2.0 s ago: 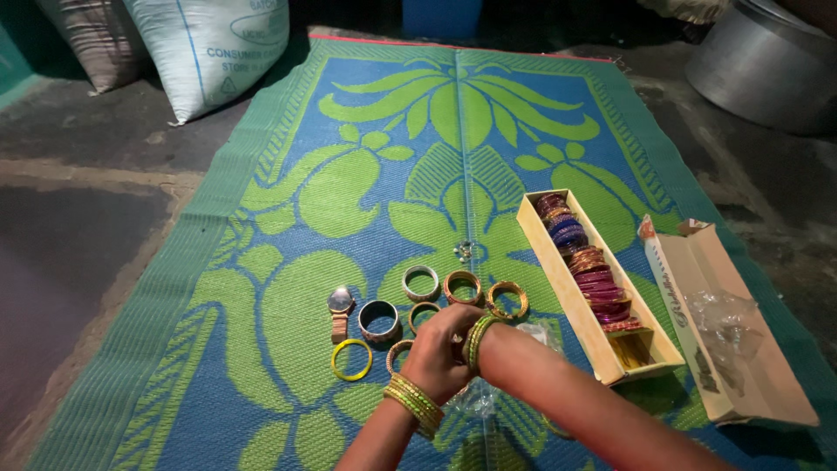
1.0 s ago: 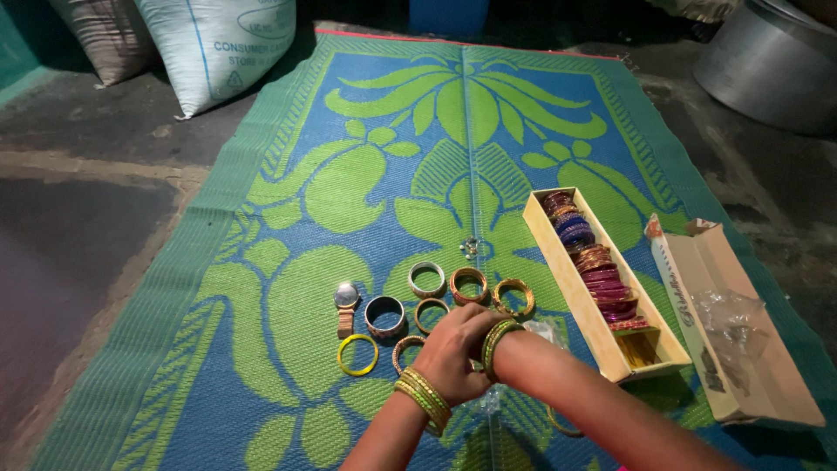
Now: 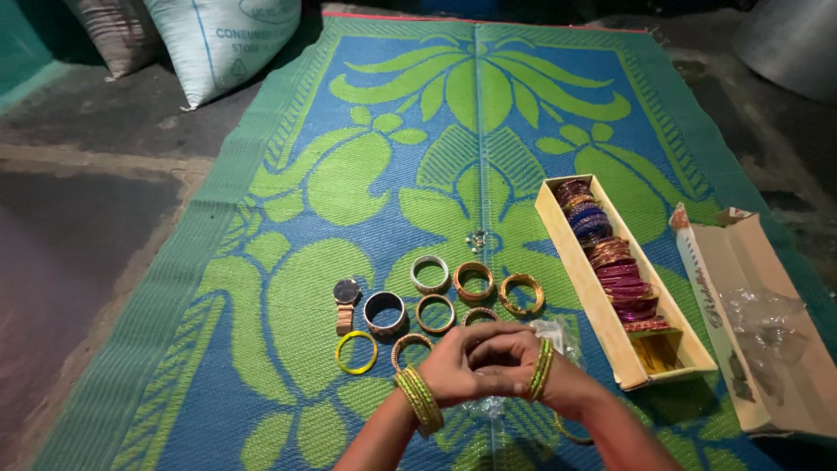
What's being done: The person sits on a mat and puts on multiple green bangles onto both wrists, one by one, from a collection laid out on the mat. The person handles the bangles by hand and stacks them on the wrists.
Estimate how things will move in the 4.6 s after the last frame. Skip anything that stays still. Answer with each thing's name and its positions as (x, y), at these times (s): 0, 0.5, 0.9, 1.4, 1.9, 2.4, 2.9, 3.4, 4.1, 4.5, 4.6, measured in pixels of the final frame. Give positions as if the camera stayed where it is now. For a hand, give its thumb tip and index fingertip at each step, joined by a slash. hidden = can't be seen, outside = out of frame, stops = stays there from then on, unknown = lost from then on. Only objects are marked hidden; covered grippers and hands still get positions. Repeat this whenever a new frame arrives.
bunch of green bangles: (541, 369) (537, 374) (532, 379) (531, 378) (531, 391) (523, 383) (522, 386) (523, 388) (538, 381) (551, 369) (553, 368)
left hand: (516, 390)/(527, 332) (512, 390)/(523, 339) (510, 398)/(526, 338) (512, 393)/(524, 339) (509, 413)/(517, 353) (502, 416)/(521, 344) (497, 399)/(522, 360) (486, 417)/(530, 360) (525, 378)/(547, 345) stops
right hand: (482, 379)/(470, 365) (477, 382)/(462, 365) (473, 383)/(459, 374) (473, 381)/(461, 372) (474, 409)/(461, 373) (485, 391)/(474, 361) (485, 391)/(477, 362) (488, 387)/(481, 360) (483, 369)/(480, 345) (505, 348)/(484, 330) (505, 346)/(484, 328)

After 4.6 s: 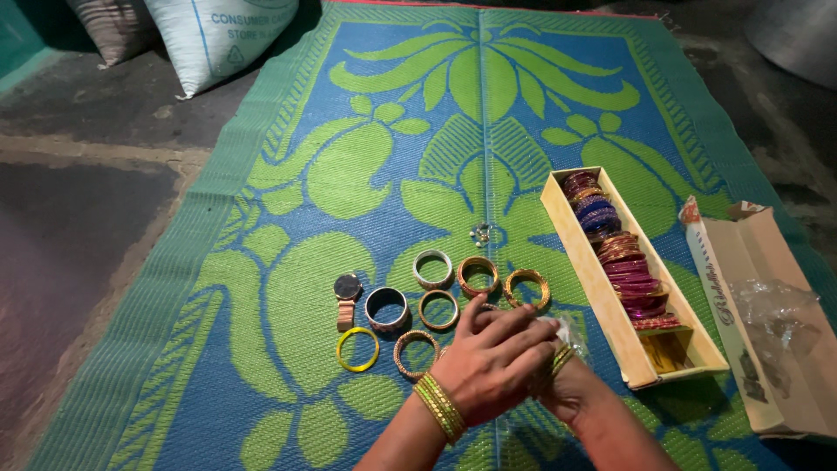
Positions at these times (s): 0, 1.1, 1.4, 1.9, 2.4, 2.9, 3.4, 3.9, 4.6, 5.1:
bunch of green bangles: (560, 362) (566, 366) (569, 368) (567, 369) (572, 372) (576, 378) (567, 363) (571, 368) (578, 395) (660, 388)
left hand: (534, 372)/(554, 345) (534, 367)/(555, 358) (529, 371)/(555, 366) (537, 368)/(562, 355) (540, 376)/(567, 358) (534, 374)/(575, 364) (534, 352)/(566, 345) (539, 372)/(569, 357) (528, 395)/(559, 331) (489, 373)/(510, 362)
right hand: (510, 340)/(489, 322) (501, 343)/(484, 314) (495, 341)/(479, 319) (497, 334)/(477, 320) (484, 335)/(467, 325) (486, 326)/(469, 318) (506, 306)/(488, 301) (505, 312)/(486, 300) (498, 328)/(491, 315) (594, 378)/(592, 363)

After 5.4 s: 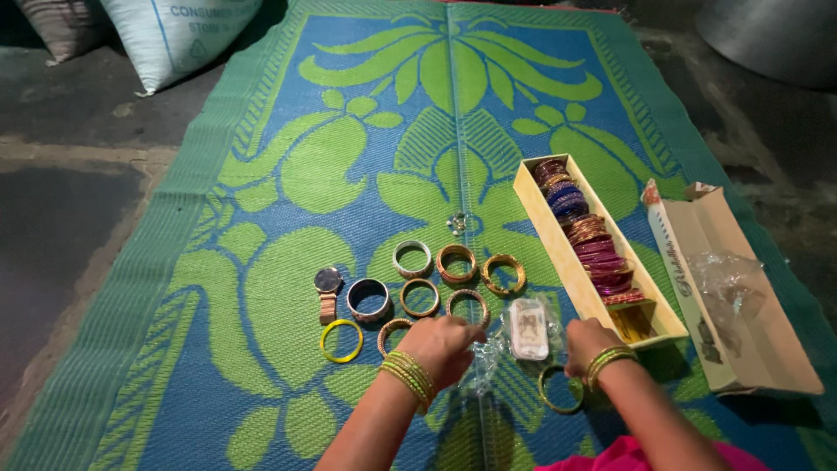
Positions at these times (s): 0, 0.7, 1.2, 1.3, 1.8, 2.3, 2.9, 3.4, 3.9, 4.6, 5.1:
bunch of green bangles: (608, 365) (598, 367) (598, 367) (602, 367) (591, 357) (567, 371) (578, 378) (575, 378) (575, 376) (573, 373) (566, 376)
bunch of green bangles: (561, 389) (561, 391) (561, 401) (551, 396) (493, 331) (490, 315) (478, 308) (483, 313) (488, 310) (470, 304) (490, 320)
left hand: (461, 344)/(482, 343) (465, 353)/(482, 342) (475, 358)/(486, 344) (487, 363)/(491, 341) (489, 341)/(480, 332) (486, 328)/(481, 331) (483, 319)/(475, 274) (484, 316)/(486, 284) (486, 329)/(478, 277) (477, 326)/(471, 275) (497, 349)/(488, 289)
right hand: (572, 374)/(576, 347) (570, 377)/(570, 349) (565, 379)/(561, 367) (557, 375)/(555, 367) (506, 322)/(501, 311) (498, 308)/(492, 292) (495, 333)/(487, 284) (487, 340)/(487, 285) (489, 346)/(490, 287) (489, 331)/(481, 301) (490, 323)/(478, 315)

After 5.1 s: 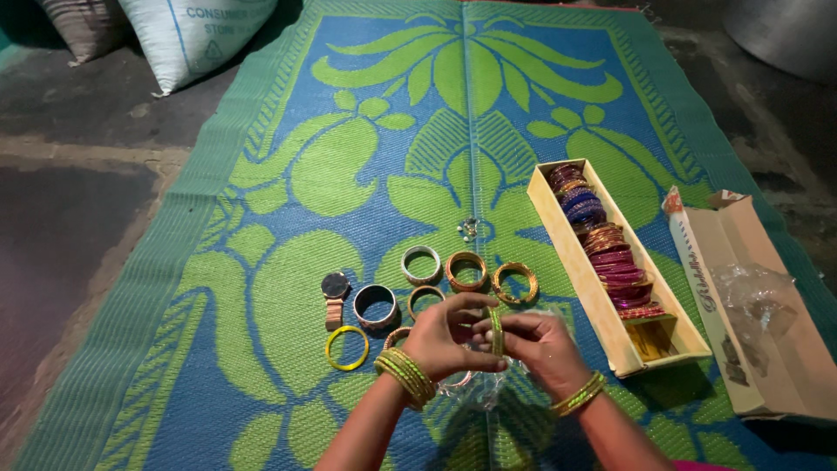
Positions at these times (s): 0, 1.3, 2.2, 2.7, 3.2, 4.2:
bunch of green bangles: (578, 395) (566, 415) (562, 422) (566, 423) (568, 417) (551, 420)
bunch of green bangles: (497, 335) (501, 369) (508, 385) (509, 388) (513, 383) (497, 375)
left hand: (504, 366)/(496, 301) (493, 403)/(511, 334) (492, 414)/(522, 355) (500, 417)/(524, 354) (501, 411)/(527, 348) (492, 391)/(492, 348)
right hand: (498, 335)/(485, 326) (475, 377)/(467, 364) (473, 400)/(461, 378) (480, 407)/(468, 395) (495, 407)/(487, 397) (485, 387)/(481, 382)

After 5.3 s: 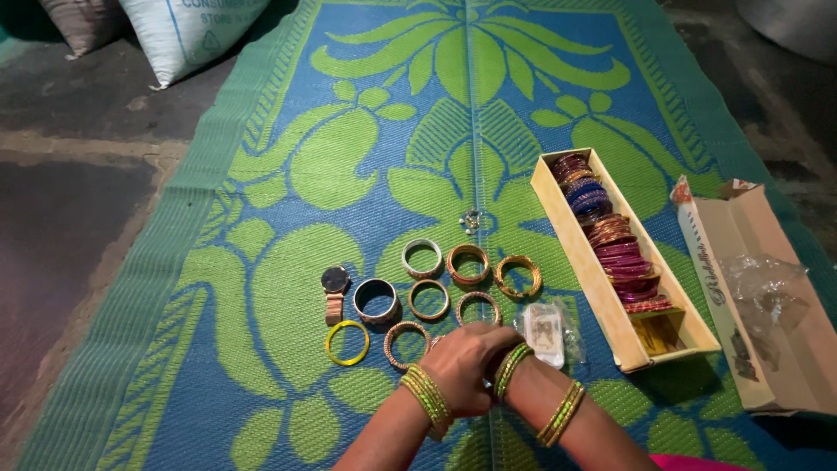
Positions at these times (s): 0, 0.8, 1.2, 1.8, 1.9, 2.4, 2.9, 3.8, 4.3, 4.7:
bunch of green bangles: (562, 413) (559, 410) (572, 393) (577, 388) stops
bunch of green bangles: (510, 369) (522, 380) (540, 359) (551, 354) stops
left hand: (490, 391)/(518, 345) (504, 409)/(525, 351) (514, 375)/(539, 323) (531, 358)/(550, 329) (528, 359)/(548, 333) (523, 369)/(547, 346) (525, 367)/(546, 356) (529, 361)/(550, 341) (521, 352)/(553, 337) (521, 353)/(547, 347)
right hand: (491, 389)/(482, 378) (491, 397)/(476, 377) (489, 364)/(479, 334) (502, 320)/(478, 304) (501, 321)/(477, 304) (506, 324)/(480, 305) (489, 327)/(467, 303) (492, 317)/(469, 303) (489, 318)/(472, 298) (481, 332)/(469, 301)

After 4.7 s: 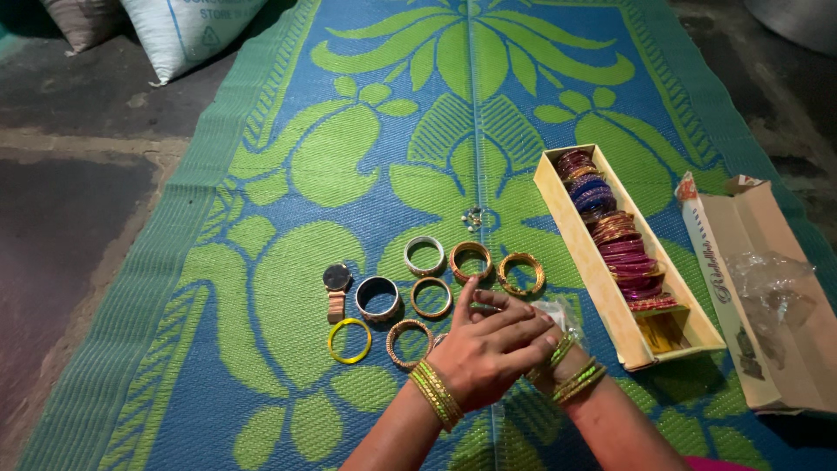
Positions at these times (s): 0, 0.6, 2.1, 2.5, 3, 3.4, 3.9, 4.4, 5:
bunch of green bangles: (558, 353) (564, 356) (567, 366) stops
left hand: (524, 350)/(551, 344) (528, 357)/(556, 355) (528, 369)/(558, 358) (527, 365)/(562, 361) (523, 369)/(562, 362) (532, 363)/(560, 342) (532, 357)/(570, 342) (537, 370)/(567, 351) (540, 373)/(568, 351)
right hand: (484, 328)/(472, 297) (500, 315)/(477, 294) (490, 316)/(465, 307) (497, 313)/(470, 302) stops

